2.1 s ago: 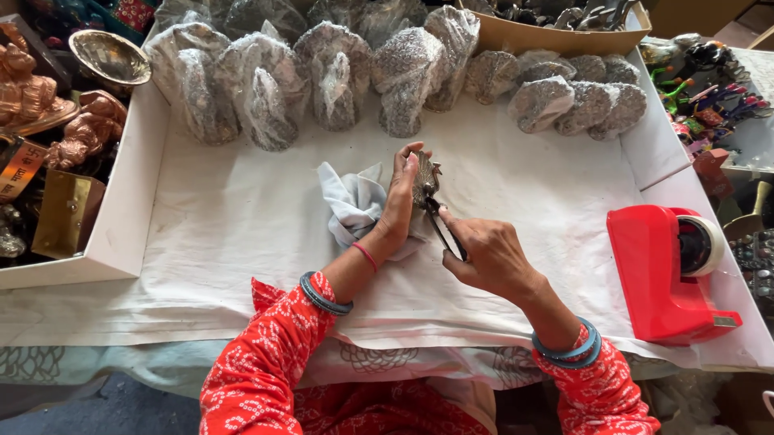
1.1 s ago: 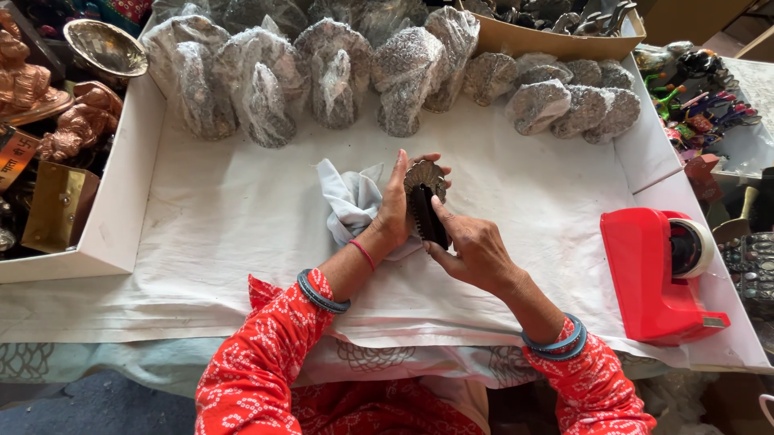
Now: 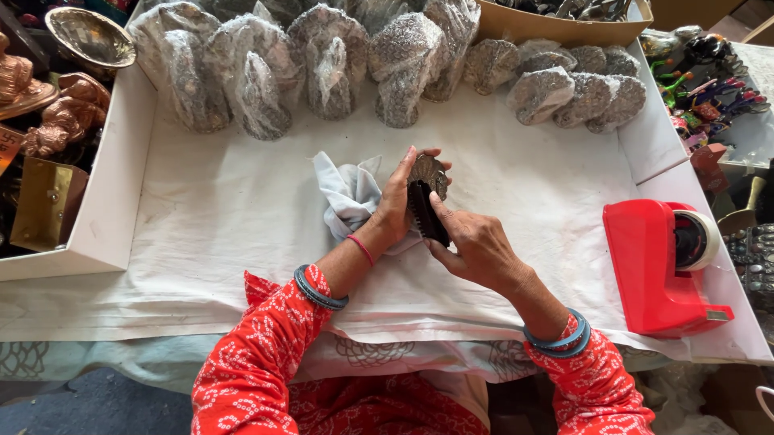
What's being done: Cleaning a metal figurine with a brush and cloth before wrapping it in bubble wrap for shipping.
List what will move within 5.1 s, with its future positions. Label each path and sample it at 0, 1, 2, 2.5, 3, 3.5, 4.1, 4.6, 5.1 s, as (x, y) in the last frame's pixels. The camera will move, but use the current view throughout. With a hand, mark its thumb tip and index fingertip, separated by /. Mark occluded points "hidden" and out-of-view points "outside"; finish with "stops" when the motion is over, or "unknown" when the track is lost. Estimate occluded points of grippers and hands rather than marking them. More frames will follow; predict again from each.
metal peacock figurine: (429, 176) (426, 207) (433, 207) (434, 207) (438, 211) (435, 198) (424, 192) (426, 192) (444, 200)
black cleaning brush: (427, 213) (447, 191) (459, 178) (454, 179) (463, 182) (477, 165) (468, 199) (470, 202) (480, 191)
left hand: (410, 147)/(440, 152) (412, 149)/(450, 163) (413, 148)/(457, 174) (417, 148)/(454, 178) (429, 157)/(449, 175) (431, 167)/(437, 157) (408, 156)/(424, 152) (415, 158)/(430, 159) (438, 161)/(459, 165)
right hand: (432, 243)/(435, 189) (452, 232)/(455, 185) (473, 194)/(474, 169) (470, 196)/(473, 176) (476, 199)/(476, 177) (487, 184)/(497, 157) (481, 224)/(475, 192) (481, 227)/(473, 196) (486, 213)/(482, 172)

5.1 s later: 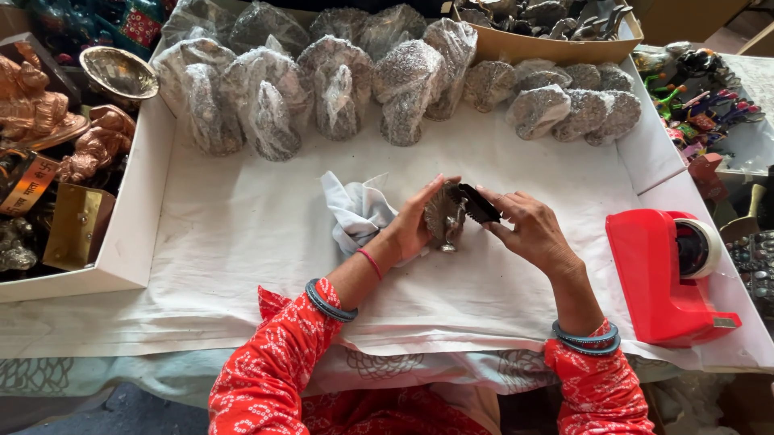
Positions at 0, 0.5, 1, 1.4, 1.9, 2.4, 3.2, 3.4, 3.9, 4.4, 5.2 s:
metal peacock figurine: (445, 214) (445, 223) (446, 227) (446, 228) (446, 234) (444, 235) (445, 236) (444, 237) (445, 239) (443, 234) (447, 240)
black cleaning brush: (479, 204) (473, 203) (469, 204) (466, 200) (464, 207) (464, 209) (462, 209) (462, 210) (463, 212) (478, 215) (479, 205)
left hand: (438, 177)/(458, 180) (431, 172)/(465, 189) (438, 175)/(468, 192) (441, 178)/(471, 192) (444, 180)/(473, 199) (443, 179)/(473, 198) (445, 180)/(472, 201) (447, 183)/(472, 204) (449, 184)/(474, 205) (435, 175)/(471, 200) (449, 189)/(467, 217)
right hand: (486, 225)/(481, 185) (491, 217)/(477, 190) (487, 215)/(475, 191) (484, 212)/(471, 186) (484, 222)/(471, 195) (485, 222)/(471, 196) (479, 225)/(466, 195) (478, 227)/(465, 195) (478, 227)/(466, 196) (497, 225)/(483, 201) (493, 216)/(487, 190)

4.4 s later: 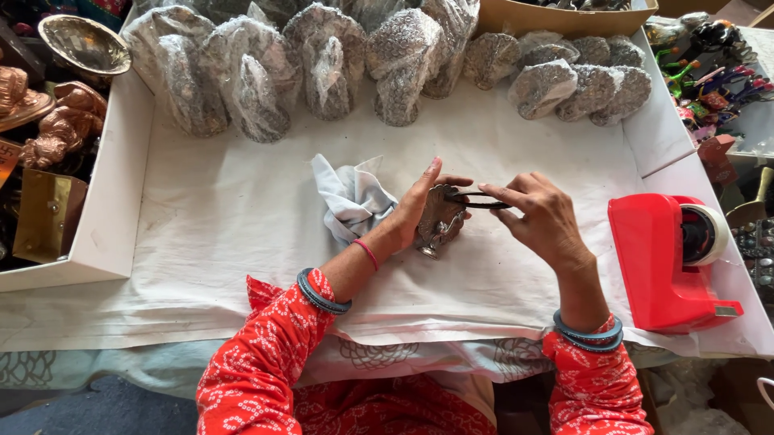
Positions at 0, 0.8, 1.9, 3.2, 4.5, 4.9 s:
metal peacock figurine: (440, 220) (445, 226) (431, 180) (428, 169) (433, 185) (438, 195)
black cleaning brush: (478, 201) (479, 190) (468, 190) (441, 209) (462, 187) (475, 195)
left hand: (433, 158)/(470, 184) (448, 173)/(466, 201) (418, 164)/(422, 159) (411, 161)/(416, 140) (424, 159)/(439, 161) (427, 161)/(444, 172)
right hand: (497, 211)/(483, 186) (493, 202)/(488, 175) (470, 214)/(475, 182) (445, 232)/(451, 186) (463, 209)/(467, 169) (479, 215)/(476, 177)

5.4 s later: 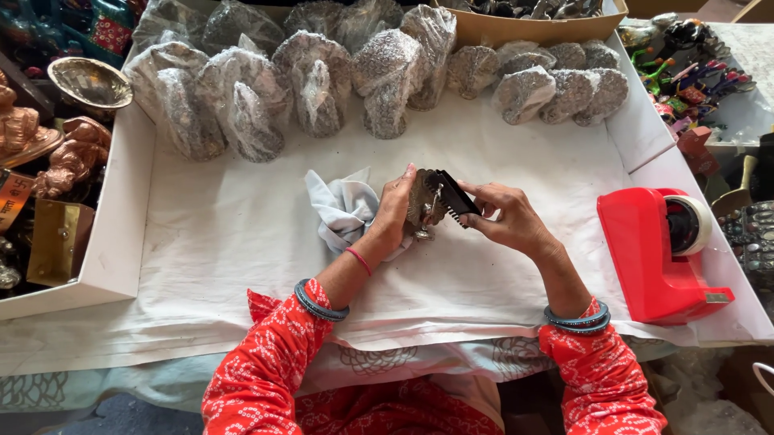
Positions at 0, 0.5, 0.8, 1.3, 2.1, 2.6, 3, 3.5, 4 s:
metal peacock figurine: (424, 202) (430, 202) (429, 202) (427, 202) (417, 184) (419, 191) (409, 176) (427, 177) (423, 169)
black cleaning brush: (457, 198) (456, 200) (456, 201) (461, 206) (455, 202) (455, 198) (454, 207) (440, 198) (437, 203)
left hand: (411, 165)/(431, 181) (421, 171)/(436, 181) (423, 173)/(436, 184) (416, 172)/(435, 185) (396, 162)/(415, 164) (405, 164)/(425, 170) (391, 160)/(404, 150) (422, 173)/(423, 146) (416, 170)/(419, 145)
right hand: (463, 219)/(459, 180) (463, 221)/(458, 183) (462, 222)/(458, 183) (467, 225)/(462, 192) (461, 221)/(455, 190) (459, 220)/(454, 184) (463, 225)/(455, 196) (439, 223)/(449, 178) (439, 228)/(445, 180)

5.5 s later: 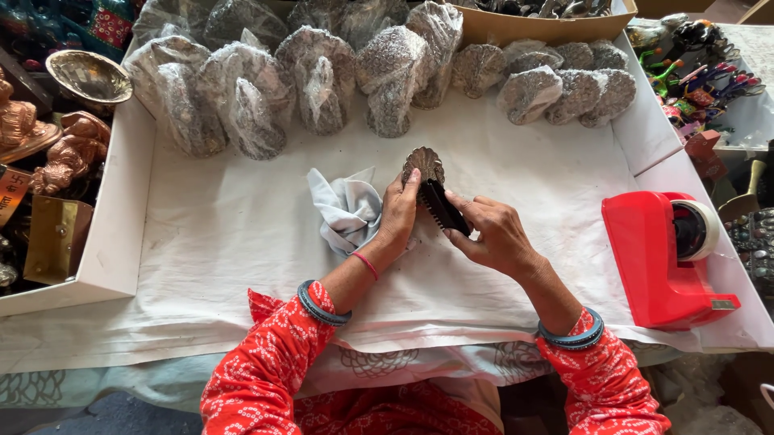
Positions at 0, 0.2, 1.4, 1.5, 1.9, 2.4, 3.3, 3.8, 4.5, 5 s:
metal peacock figurine: (423, 173) (428, 175) (423, 186) (423, 187) (411, 182) (417, 190) (421, 172) stops
left hand: (414, 171)/(429, 177) (418, 172)/(433, 172) (401, 164)/(421, 169) (400, 163)/(419, 169) (387, 158)/(408, 162) (396, 158)/(417, 170) (412, 170)/(425, 174) (414, 169)/(426, 176) (420, 174)/(432, 181) (419, 174)/(432, 185)

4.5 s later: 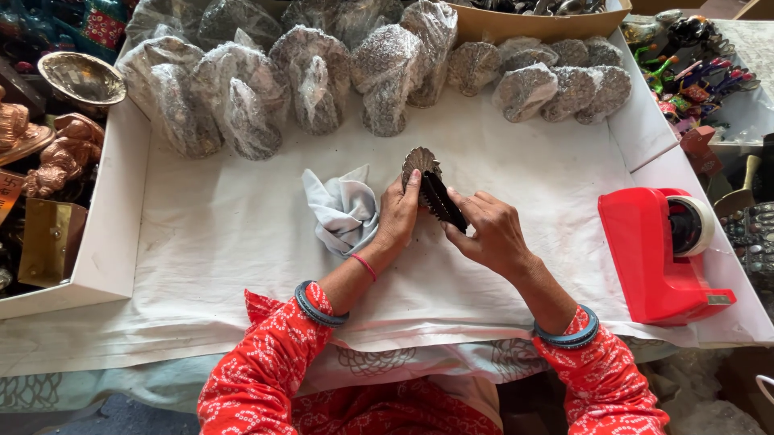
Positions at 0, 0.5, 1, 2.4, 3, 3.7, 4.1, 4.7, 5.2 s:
black cleaning brush: (443, 202) (444, 201) (441, 204) (451, 195) (457, 194) (458, 203) (457, 211) (458, 210) (451, 208)
right hand: (449, 223)/(450, 187) (448, 223)/(451, 188) (450, 221)/(451, 188) (452, 208)/(456, 180) (462, 209)/(462, 181) (466, 221)/(461, 192) (467, 226)/(458, 200) (467, 229)/(456, 203) (474, 220)/(453, 199)

